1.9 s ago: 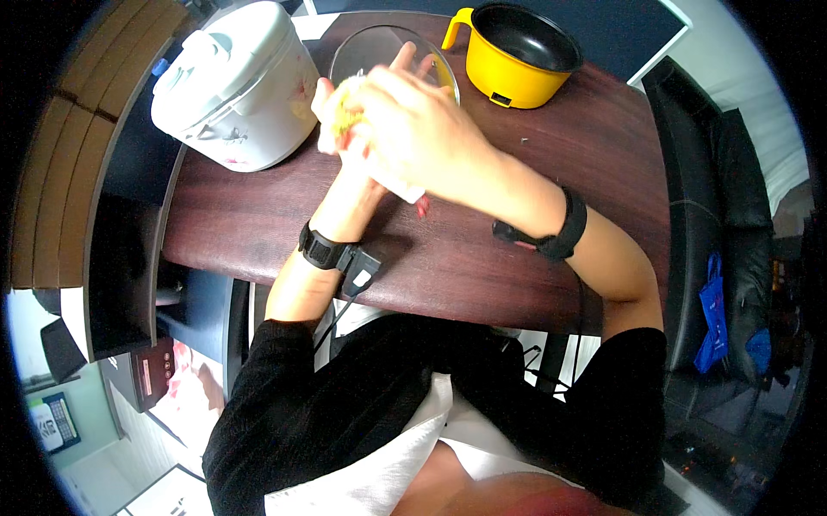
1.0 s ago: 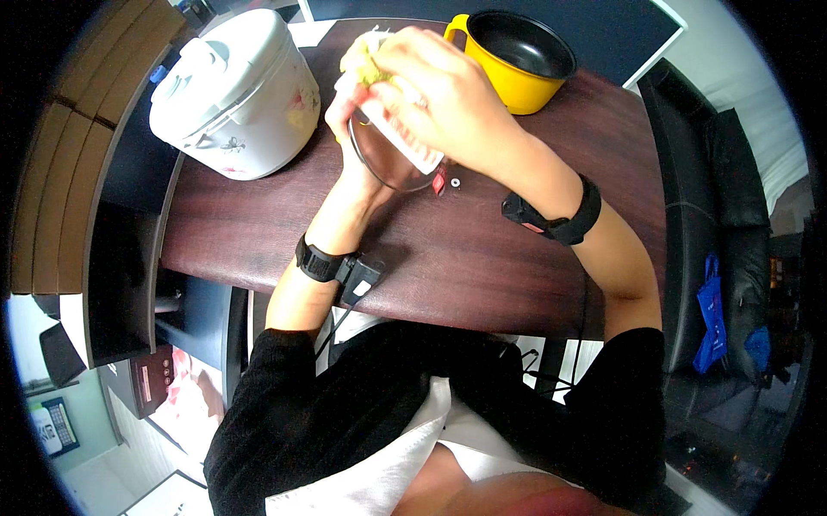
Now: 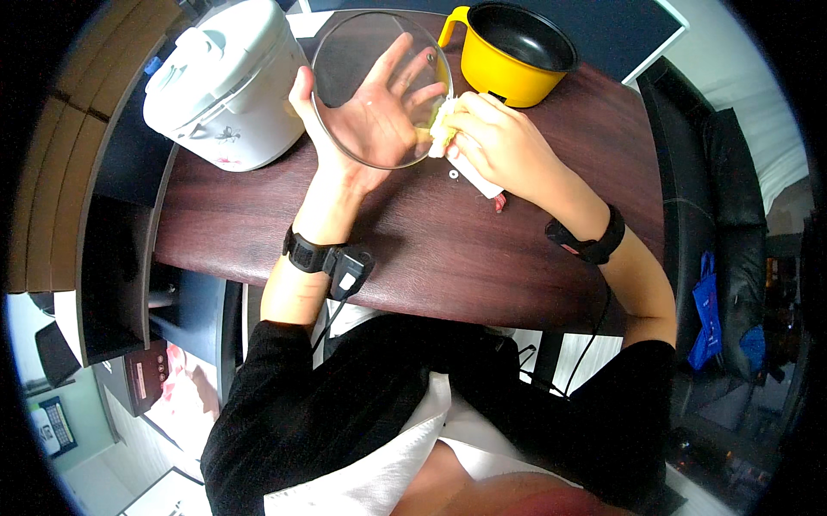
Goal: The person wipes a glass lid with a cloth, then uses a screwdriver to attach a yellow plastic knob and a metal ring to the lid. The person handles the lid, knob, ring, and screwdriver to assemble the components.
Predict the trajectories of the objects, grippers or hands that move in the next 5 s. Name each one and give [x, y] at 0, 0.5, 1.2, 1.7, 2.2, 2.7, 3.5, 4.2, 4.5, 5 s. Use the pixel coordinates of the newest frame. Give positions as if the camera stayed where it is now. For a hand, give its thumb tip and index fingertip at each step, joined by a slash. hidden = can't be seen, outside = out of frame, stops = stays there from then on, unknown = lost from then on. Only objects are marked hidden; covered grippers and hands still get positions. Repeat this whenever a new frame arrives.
round glass lid: [382, 90] [419, 107] [415, 101] [405, 103] [413, 115] [405, 101] [418, 118] [398, 97] [396, 98] [410, 100]
yellow and white cloth: [455, 139] [479, 72] [375, 159] [490, 127] [413, 53] [394, 178] [436, 52] [443, 162] [485, 123] [345, 118]
left hand: [295, 69]/[413, 44] [336, 67]/[467, 70] [338, 69]/[451, 72] [328, 62]/[447, 62] [352, 65]/[462, 84] [323, 61]/[446, 65] [358, 61]/[474, 85] [309, 60]/[443, 56] [307, 61]/[446, 55] [323, 75]/[395, 60]
right hand: [456, 143]/[452, 134] [477, 55]/[473, 38] [391, 169]/[373, 149] [484, 117]/[480, 109] [419, 55]/[409, 58] [413, 196]/[397, 181] [436, 57]/[430, 35] [454, 180]/[451, 176] [484, 107]/[483, 90] [358, 132]/[353, 108]

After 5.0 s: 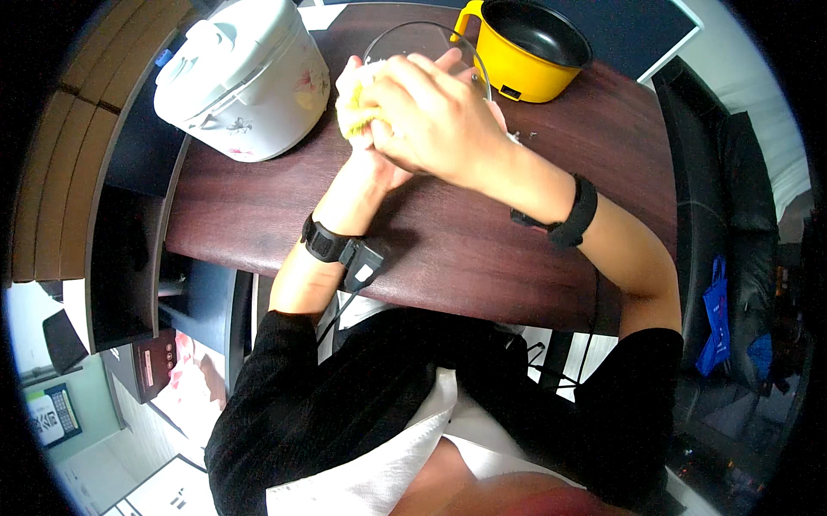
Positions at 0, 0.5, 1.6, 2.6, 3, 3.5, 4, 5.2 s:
round glass lid: [425, 93] [420, 91] [392, 84] [409, 91] [378, 77] [393, 77] [400, 85] [402, 91]
yellow and white cloth: [359, 110] [368, 116] [454, 81] [436, 47] [432, 103] [346, 115] [426, 36] [402, 40]
left hand: [338, 66]/[410, 53] [319, 75]/[395, 49] [297, 67]/[435, 37] [315, 65]/[449, 43] [270, 76]/[405, 21] [300, 73]/[397, 36] [304, 70]/[435, 38] [320, 69]/[428, 43]
right hand: [373, 123]/[368, 100] [380, 131]/[372, 101] [449, 72]/[456, 47] [423, 31]/[422, 20] [429, 105]/[432, 83] [343, 121]/[349, 88] [417, 13]/[410, 6] [394, 17]/[391, 1]

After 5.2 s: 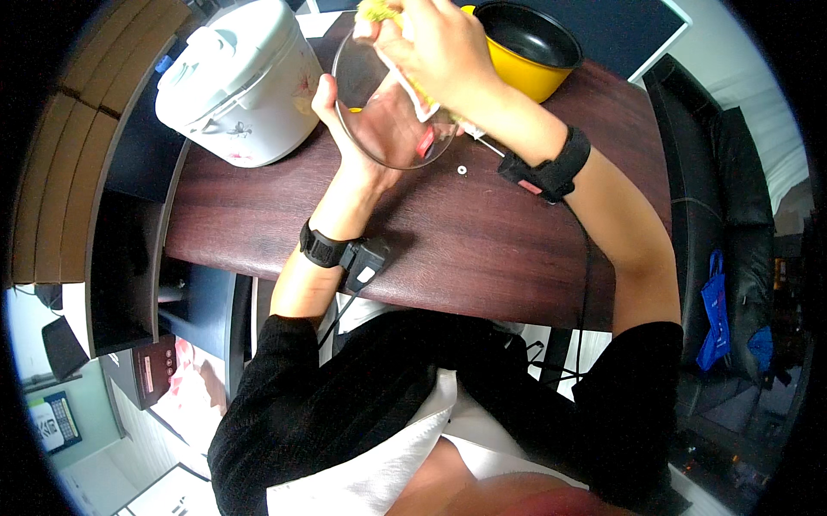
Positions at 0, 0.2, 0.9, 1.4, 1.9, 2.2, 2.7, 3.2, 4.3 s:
round glass lid: [395, 94] [387, 89] [384, 85] [408, 98] [378, 88] [383, 88] [393, 89] [419, 109] [375, 84]
yellow and white cloth: [394, 45] [434, 53] [364, 140] [404, 34] [431, 119] [379, 157] [473, 92] [422, 59] [585, 159]
left hand: [317, 74]/[420, 47] [289, 81]/[424, 37] [292, 78]/[408, 38] [311, 78]/[440, 48] [276, 88]/[397, 33] [287, 79]/[406, 37] [295, 74]/[418, 38] [335, 67]/[444, 62] [271, 77]/[398, 32]
right hand: [386, 23]/[384, 8] [422, 26]/[414, 12] [368, 155]/[365, 126] [401, 26]/[394, 23] [428, 119]/[435, 97] [388, 170]/[388, 145] [463, 83]/[465, 64] [414, 61]/[409, 38] [565, 146]/[572, 132]

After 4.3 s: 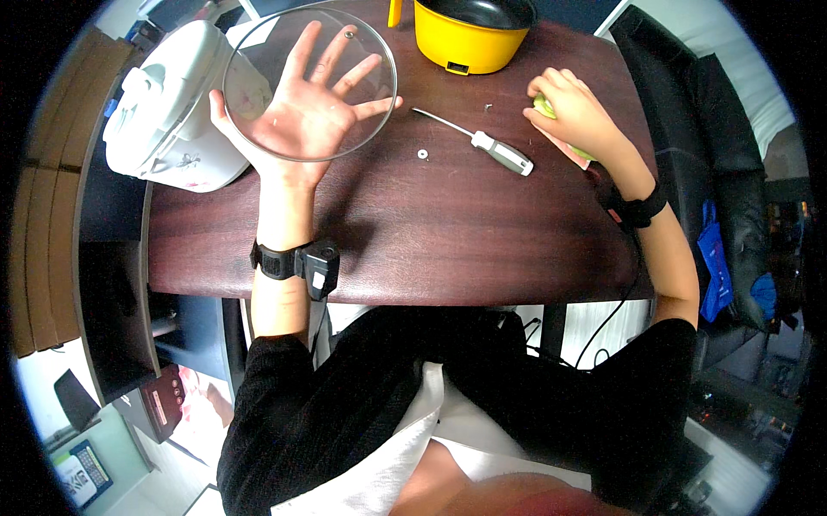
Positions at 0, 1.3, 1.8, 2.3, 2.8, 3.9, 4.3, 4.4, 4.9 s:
round glass lid: [310, 84] [303, 74] [301, 86] [303, 86] [317, 87] [321, 85] [355, 91] [362, 92] [385, 94]
small white washer ring: [423, 154] [423, 154] [423, 154] [424, 152] [386, 90] [422, 50] [404, 55] [399, 57] [368, 68]
small metal screw: [488, 107] [436, 159] hidden hidden hidden hidden hidden hidden hidden
left hand: [203, 102]/[325, 24] [194, 94]/[310, 23] [209, 76]/[324, 28] [217, 77]/[331, 33] [243, 69]/[349, 41] [224, 79]/[335, 30] [267, 72]/[345, 41] [277, 71]/[348, 45] [302, 73]/[355, 54]
right hand: [532, 111]/[538, 95] [439, 154]/[451, 160] [442, 144]/[462, 155] [424, 154]/[446, 155] [389, 93]/[400, 107] [427, 51]/[427, 68] [380, 80]/[379, 96] [380, 78]/[379, 98] [383, 70]/[375, 96]

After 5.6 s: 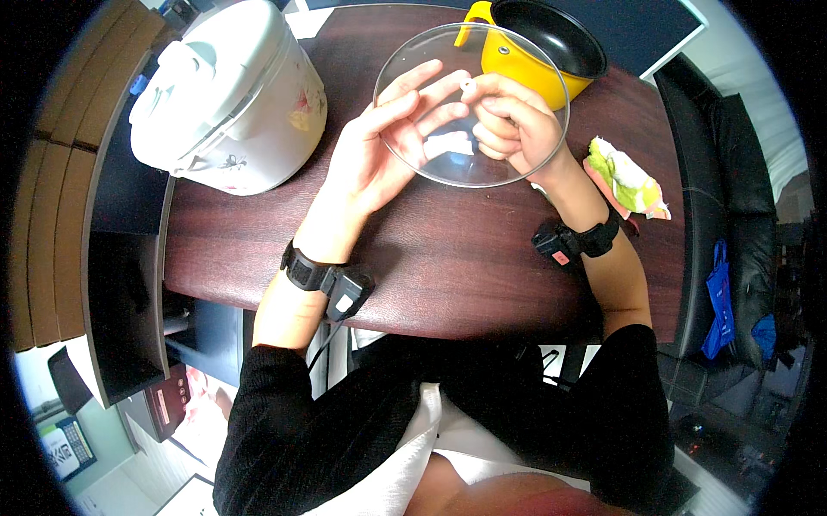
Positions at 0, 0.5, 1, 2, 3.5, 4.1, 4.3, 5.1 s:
round glass lid: [472, 104] [428, 65] [392, 58] [439, 75] [438, 113] [440, 62] [473, 79] [531, 127]
yellow plastic knob: hidden hidden [381, 140] [514, 167] [456, 139] [483, 85] [494, 91] [539, 132]
small white washer ring: [467, 85] [421, 54] [392, 42] hidden hidden hidden hidden hidden
left hand: [404, 89]/[439, 65] [363, 75]/[386, 39] [335, 64]/[352, 26] [402, 128]/[461, 86] [412, 104]/[420, 86] [442, 115]/[443, 69] [451, 131]/[461, 85] [470, 182]/[519, 164]
right hand: [488, 104]/[463, 97] [467, 117]/[455, 120] [446, 150]/[440, 139] [534, 167]/[524, 173] [460, 145]/[469, 124] [490, 102]/[486, 82] [488, 108]/[490, 88] [510, 162]/[542, 114]

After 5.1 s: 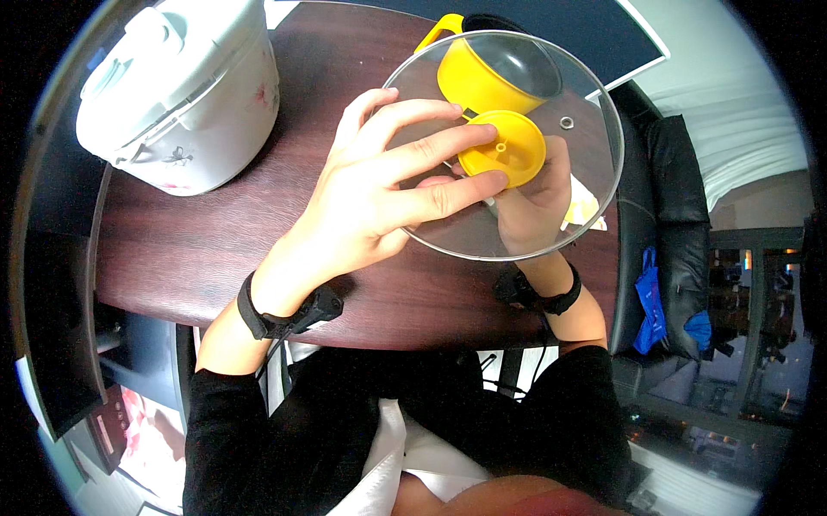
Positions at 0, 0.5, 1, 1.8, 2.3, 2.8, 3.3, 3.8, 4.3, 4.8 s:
round glass lid: [501, 144] [501, 157] [489, 146] [451, 129] [443, 134] [444, 133] [442, 130] [485, 122] [497, 137] [485, 153]
yellow plastic knob: [501, 148] [497, 150] [484, 143] [452, 121] [442, 127] [441, 129] [439, 126] [491, 119] [501, 133] [491, 145]
small white washer ring: hidden [500, 148] hidden hidden hidden [439, 128] [438, 124] [489, 116] [499, 132] hidden
small metal screw: [389, 151] [389, 151] [389, 151] [389, 151] [389, 151] [389, 151] [389, 151] [389, 151] [430, 148] [489, 148]
left hand: [438, 194]/[489, 180] [447, 203]/[493, 198] [438, 186]/[487, 186] [409, 172]/[463, 146] [406, 178]/[448, 91] [414, 184]/[446, 83] [407, 182]/[441, 81] [375, 158]/[376, 136] [366, 113]/[365, 106] [483, 142]/[478, 137]
right hand: [473, 175]/[509, 133] [467, 177]/[505, 133] [465, 163]/[489, 123] [521, 134]/[453, 108] [505, 147]/[434, 116] [504, 153]/[433, 120] [506, 154]/[434, 118] [550, 157]/[482, 112] [555, 168]/[498, 123] [540, 176]/[486, 133]

